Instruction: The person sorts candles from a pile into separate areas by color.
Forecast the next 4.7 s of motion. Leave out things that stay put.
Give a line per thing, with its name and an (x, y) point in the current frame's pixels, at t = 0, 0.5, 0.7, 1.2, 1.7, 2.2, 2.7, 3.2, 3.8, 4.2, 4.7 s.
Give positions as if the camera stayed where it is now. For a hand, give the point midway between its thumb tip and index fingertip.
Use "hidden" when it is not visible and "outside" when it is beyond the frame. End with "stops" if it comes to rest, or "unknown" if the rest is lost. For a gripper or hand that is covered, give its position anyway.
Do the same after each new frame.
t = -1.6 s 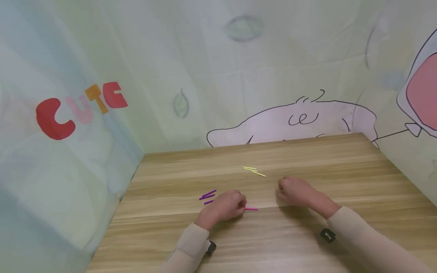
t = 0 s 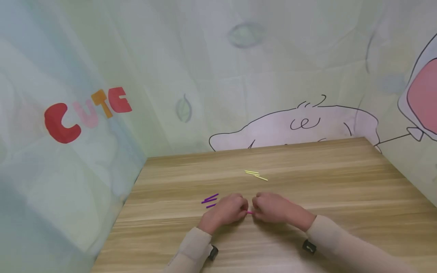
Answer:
pink candle: (251, 213) (251, 213) (251, 213) (250, 213) (250, 213) (251, 214) (251, 213) (253, 214) (258, 212) (261, 211) (264, 210)
right hand: (248, 210) (247, 211) (246, 211) (244, 212) (246, 213) (247, 212) (247, 212) (249, 213) (254, 212) (256, 211) (258, 210)

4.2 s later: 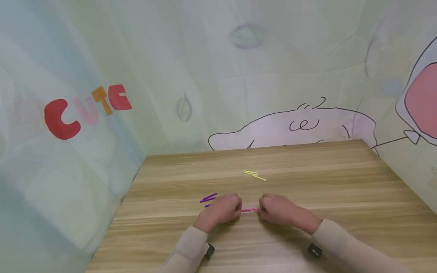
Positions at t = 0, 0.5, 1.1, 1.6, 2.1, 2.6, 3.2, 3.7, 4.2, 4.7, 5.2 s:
pink candle: (259, 211) (262, 209) (268, 206) (271, 205) (274, 203) (276, 201) (283, 200) (285, 199) (288, 199) (290, 198) (292, 199)
right hand: (254, 210) (257, 209) (261, 206) (264, 204) (266, 202) (269, 201) (275, 199) (279, 199) (280, 199) (284, 198) (286, 199)

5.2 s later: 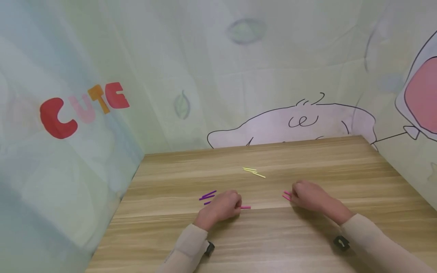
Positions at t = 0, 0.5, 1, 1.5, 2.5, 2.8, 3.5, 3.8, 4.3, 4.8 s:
right hand: (285, 196) (285, 195) (277, 192) (272, 192) (257, 200) (253, 204) (246, 207) (244, 207) (243, 206) (247, 206)

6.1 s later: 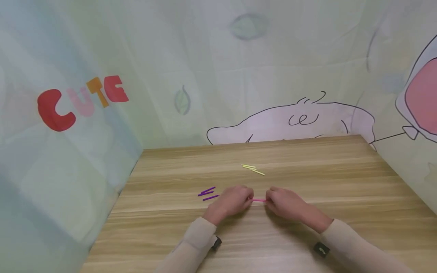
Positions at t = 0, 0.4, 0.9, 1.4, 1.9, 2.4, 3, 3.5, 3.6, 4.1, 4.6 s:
pink candle: (259, 200) (263, 200) (266, 198) (271, 200) (276, 200) (279, 199) (280, 199) (282, 201) (282, 202) (286, 199) (286, 199)
left hand: (243, 198) (247, 198) (249, 196) (253, 197) (257, 196) (260, 196) (262, 196) (262, 198) (263, 198) (258, 197) (256, 197)
right hand: (258, 202) (262, 201) (266, 200) (271, 201) (275, 201) (278, 201) (280, 201) (280, 201) (280, 201) (282, 200) (283, 200)

